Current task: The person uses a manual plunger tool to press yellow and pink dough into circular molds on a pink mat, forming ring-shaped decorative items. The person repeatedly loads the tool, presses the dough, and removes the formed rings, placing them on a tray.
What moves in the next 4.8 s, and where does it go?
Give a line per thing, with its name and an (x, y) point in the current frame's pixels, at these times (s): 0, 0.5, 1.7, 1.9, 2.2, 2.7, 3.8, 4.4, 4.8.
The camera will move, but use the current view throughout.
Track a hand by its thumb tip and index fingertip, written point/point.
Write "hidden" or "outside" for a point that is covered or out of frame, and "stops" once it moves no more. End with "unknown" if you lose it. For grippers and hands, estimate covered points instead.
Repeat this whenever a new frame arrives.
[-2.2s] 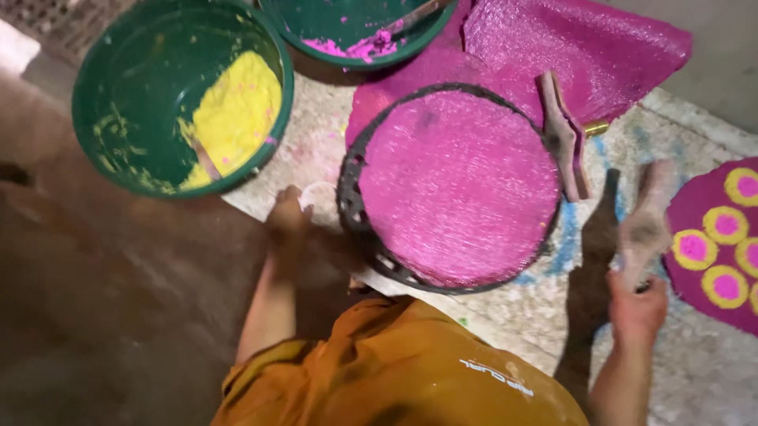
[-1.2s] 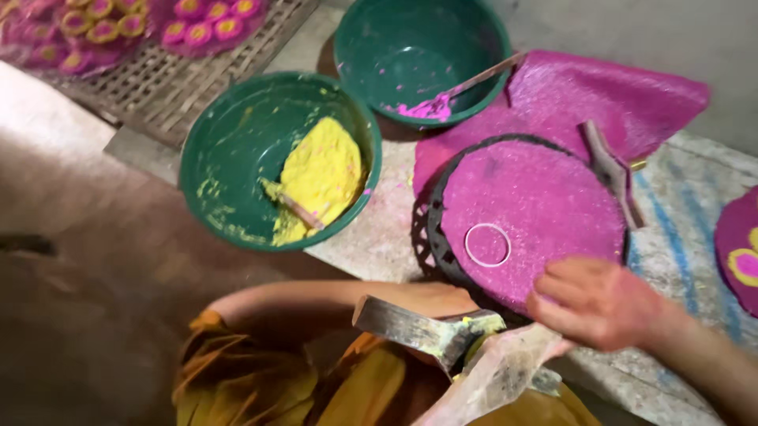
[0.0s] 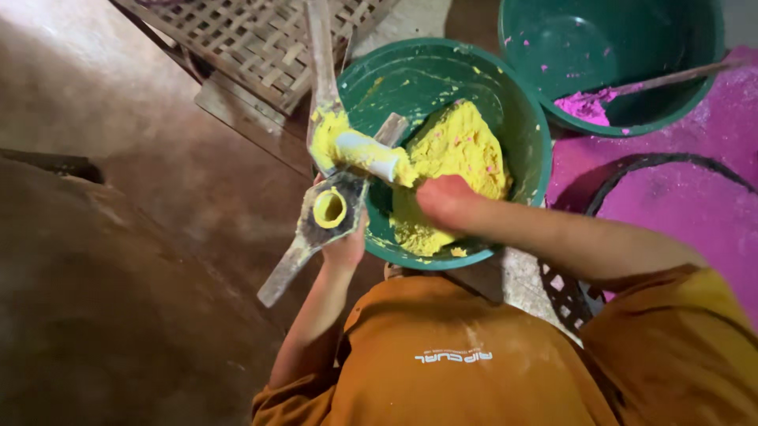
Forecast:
wooden dough press with brass barrel: (330, 211) (340, 215) (403, 218) (384, 201) (400, 195) (371, 190) (352, 175) (375, 158) (355, 137)
wooden plunger with white piston: (338, 140) (340, 147) (442, 170) (422, 145) (433, 143) (405, 134) (370, 115) (368, 70) (376, 64)
wooden spatula with yellow dough: (442, 189) (447, 159) (438, 220) (447, 195) (439, 197) (457, 215) (435, 161) (426, 160) (426, 141)
left hand: (361, 202)/(347, 182) (372, 194)/(335, 170) (423, 217)/(420, 178) (404, 201)/(396, 156) (414, 198)/(401, 150) (401, 196)/(391, 155) (386, 177)/(366, 140) (386, 151)/(348, 111) (380, 148)/(361, 113)
right hand: (426, 205)/(433, 201) (465, 171)/(442, 170) (477, 225)/(469, 214) (532, 216)/(507, 196) (489, 213)/(479, 202) (539, 222)/(499, 198) (532, 205)/(492, 163) (454, 188)/(443, 165) (451, 182)/(442, 149)

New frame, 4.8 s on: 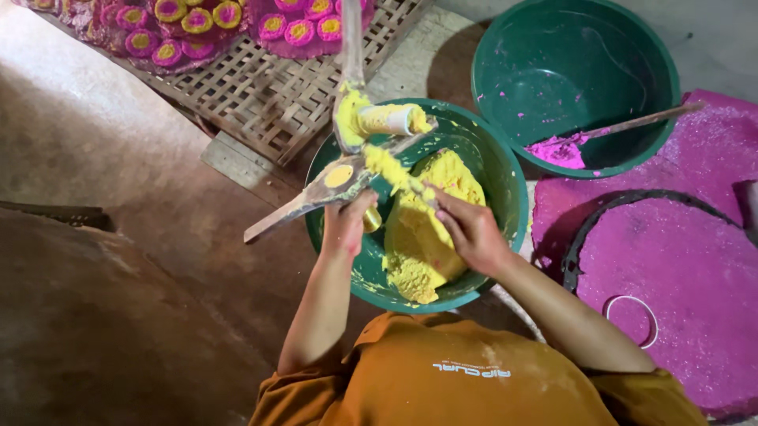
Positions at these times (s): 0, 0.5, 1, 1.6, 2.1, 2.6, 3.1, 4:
wooden dough press with brass barrel: (343, 182) (369, 225) (605, 371) (742, 368) (688, 361) (648, 346) (655, 323) outside
wooden plunger with white piston: (358, 116) (392, 149) outside outside (756, 364) (691, 341) (698, 331) outside
white ring mold: (630, 323) (630, 323) (630, 323) (630, 323) (630, 323) (630, 323) (630, 323) (639, 344)
wooden spatula with yellow dough: (409, 183) (449, 268) stops
left hand: (367, 191)/(348, 159) (397, 246)/(406, 219) (638, 410)/(634, 370) outside (633, 252)/(658, 251) (590, 238)/(605, 245) (613, 222)/(627, 233) (623, 375)/(647, 301)
right hand: (435, 220)/(424, 191) (492, 228)/(502, 160) outside outside outside (740, 376)/outside (741, 369)/(706, 386) outside

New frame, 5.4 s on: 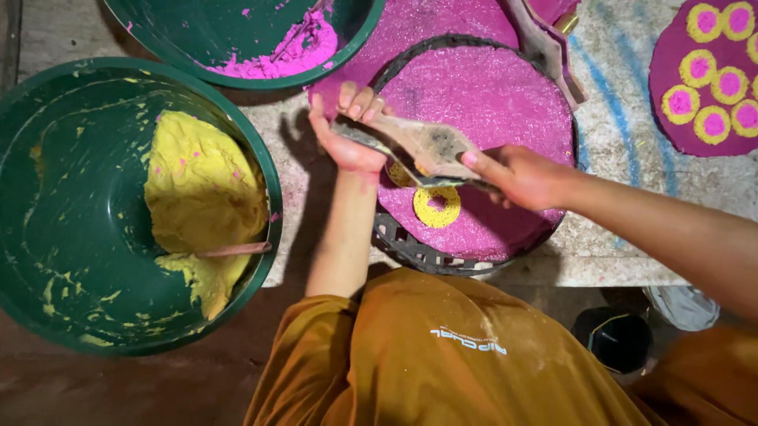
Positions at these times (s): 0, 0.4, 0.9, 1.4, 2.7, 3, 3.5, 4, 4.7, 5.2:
wooden dough press with brass barrel: (415, 169) (403, 145) (420, 145) (508, 115) (543, 378) (467, 376) (227, 319) (110, 332) (70, 341) (141, 285)
wooden plunger with white piston: (436, 146) (431, 129) (448, 126) (553, 122) (636, 420) outside (202, 289) (18, 271) outside (130, 205)
white ring mold: (406, 167) (406, 167) (406, 167) (416, 165) (436, 89) stops
wooden spatula with yellow dough: (227, 251) (227, 251) (227, 251) (227, 251) (227, 251) (227, 251) (204, 242) (178, 232) (255, 264) (181, 302)
left hand: (313, 95)/(344, 107) (305, 70)/(338, 89) (327, 78)/(355, 92) (409, 196)/(409, 132) (532, 397)/(542, 372) (456, 363)/(459, 344) (244, 338)/(253, 310) (130, 296)/(88, 301) (88, 297)/(22, 305) (182, 279)/(127, 247)
right hand: (467, 155)/(473, 179) (459, 147)/(467, 154) (477, 142)/(494, 154) (578, 174)/(530, 163) outside/(654, 372) outside/(649, 377) (272, 234)/(219, 216) (210, 226)/(205, 214) (282, 259)/(259, 261) (201, 268)/(182, 255)

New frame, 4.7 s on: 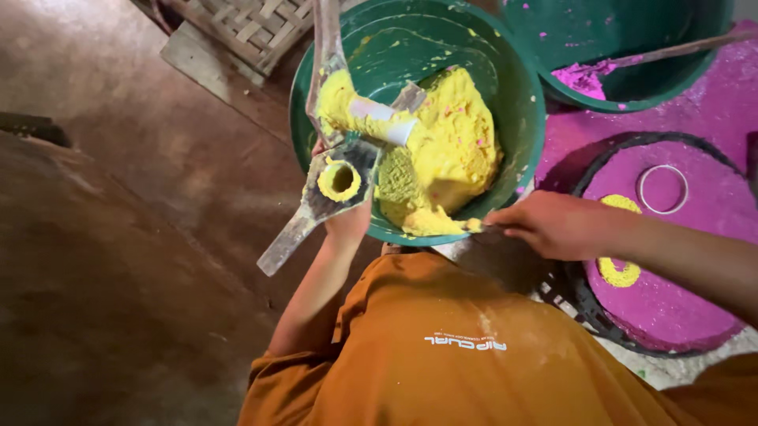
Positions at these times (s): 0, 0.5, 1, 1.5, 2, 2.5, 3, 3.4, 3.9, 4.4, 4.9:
wooden dough press with brass barrel: (340, 181) (406, 180) (413, 176) (383, 177) (342, 143) (376, 121) (343, 106) (542, 242) (717, 344) (746, 346) outside
wooden plunger with white piston: (338, 103) (457, 124) (465, 117) (438, 101) (358, 64) (367, 18) (380, 19) outside (742, 397) outside outside
wooden spatula with yellow dough: (471, 225) (442, 209) (438, 187) (441, 163) (421, 111) (434, 121) (415, 193) (416, 198) (418, 205) stops
round black tray with pink mat: (669, 243) (669, 243) (669, 243) (669, 243) (669, 243) (669, 243) (669, 243) (669, 243) (669, 243) (604, 249) (625, 266)
left hand: (371, 162)/(347, 137) (431, 197)/(425, 149) (428, 197)/(425, 143) (407, 174)/(402, 121) (378, 135)/(352, 94) (396, 121)/(377, 84) (381, 133)/(376, 107) (552, 281)/(574, 243) (711, 398)/(744, 352) (603, 179)/(605, 152) (558, 259)/(550, 219)
right hand: (509, 235)/(480, 225) (494, 195)/(476, 179) (490, 200)/(481, 185) (533, 190)/(510, 170) (516, 171)/(481, 115) (465, 162)/(456, 129) (466, 195)/(454, 149) outside (720, 416)/outside outside/(708, 398) outside/(709, 401)

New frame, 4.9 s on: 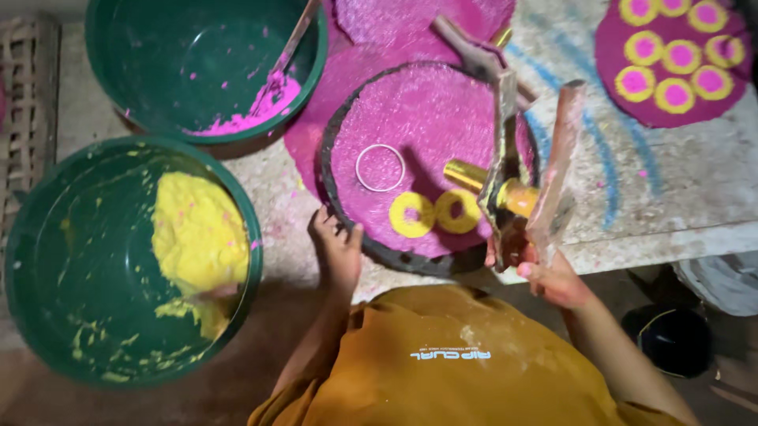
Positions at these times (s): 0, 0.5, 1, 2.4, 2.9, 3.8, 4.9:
wooden dough press with brass barrel: (495, 187) (480, 184) (384, 235) (355, 193) (485, 168) (505, 168) (359, 191)
wooden plunger with white piston: (547, 201) (534, 200) (417, 202) (376, 174) (529, 159) (549, 164) (376, 170)
white ring mold: (380, 168) (374, 193) (341, 192) (341, 192) (362, 194) (370, 176) (365, 128)
left hand: (358, 224)/(325, 202) (365, 227)/(367, 210) (274, 157)/(319, 124) (269, 136)/(290, 135) (377, 222)/(352, 159) (367, 204)/(369, 196) (264, 139)/(292, 151)
right hand: (522, 271)/(500, 245) (507, 269)/(486, 235) (455, 211)/(438, 250) (417, 183)/(435, 212) (565, 191)/(502, 204) (578, 201)/(517, 203) (402, 176)/(421, 192)

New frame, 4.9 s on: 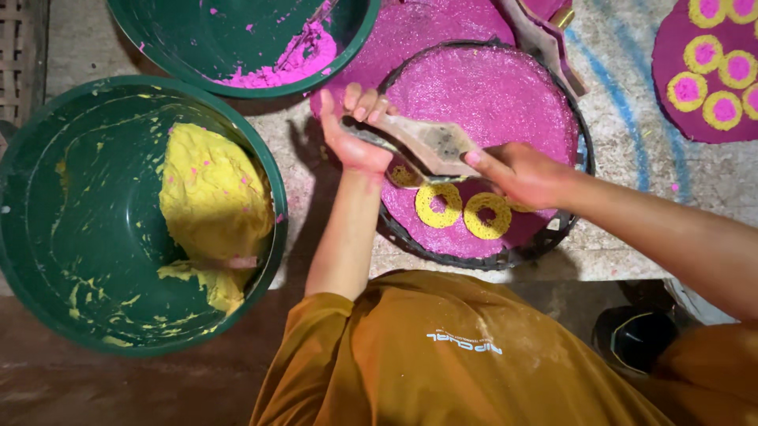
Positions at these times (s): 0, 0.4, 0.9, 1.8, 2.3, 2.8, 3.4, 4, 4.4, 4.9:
wooden dough press with brass barrel: (415, 163) (405, 144) (470, 135) (509, 177) (380, 421) outside (60, 359) (61, 346) (40, 350) (176, 305)
wooden plunger with white piston: (438, 144) (428, 129) (494, 124) (533, 205) outside (91, 376) outside outside outside (182, 238)
wooden spatula with yellow dough: (223, 263) (223, 263) (223, 263) (223, 263) (223, 263) (197, 252) (167, 238) (219, 253) (182, 260) (186, 298)
left hand: (320, 89)/(349, 108) (307, 63)/(336, 89) (383, 112)/(387, 90) (508, 239)/(542, 157) (353, 405)/(368, 376) outside (68, 315)/(3, 322) (72, 304)/(1, 309) (57, 309)/outside (206, 296)/(165, 254)
right hand: (469, 156)/(476, 175) (454, 148)/(459, 150) (535, 145)/(526, 151) (571, 257)/(584, 216) outside/(482, 413) (118, 274)/(62, 301) (191, 243)/(189, 228) (229, 264)/(232, 254) (198, 267)/(185, 257) (196, 308)/(170, 301)

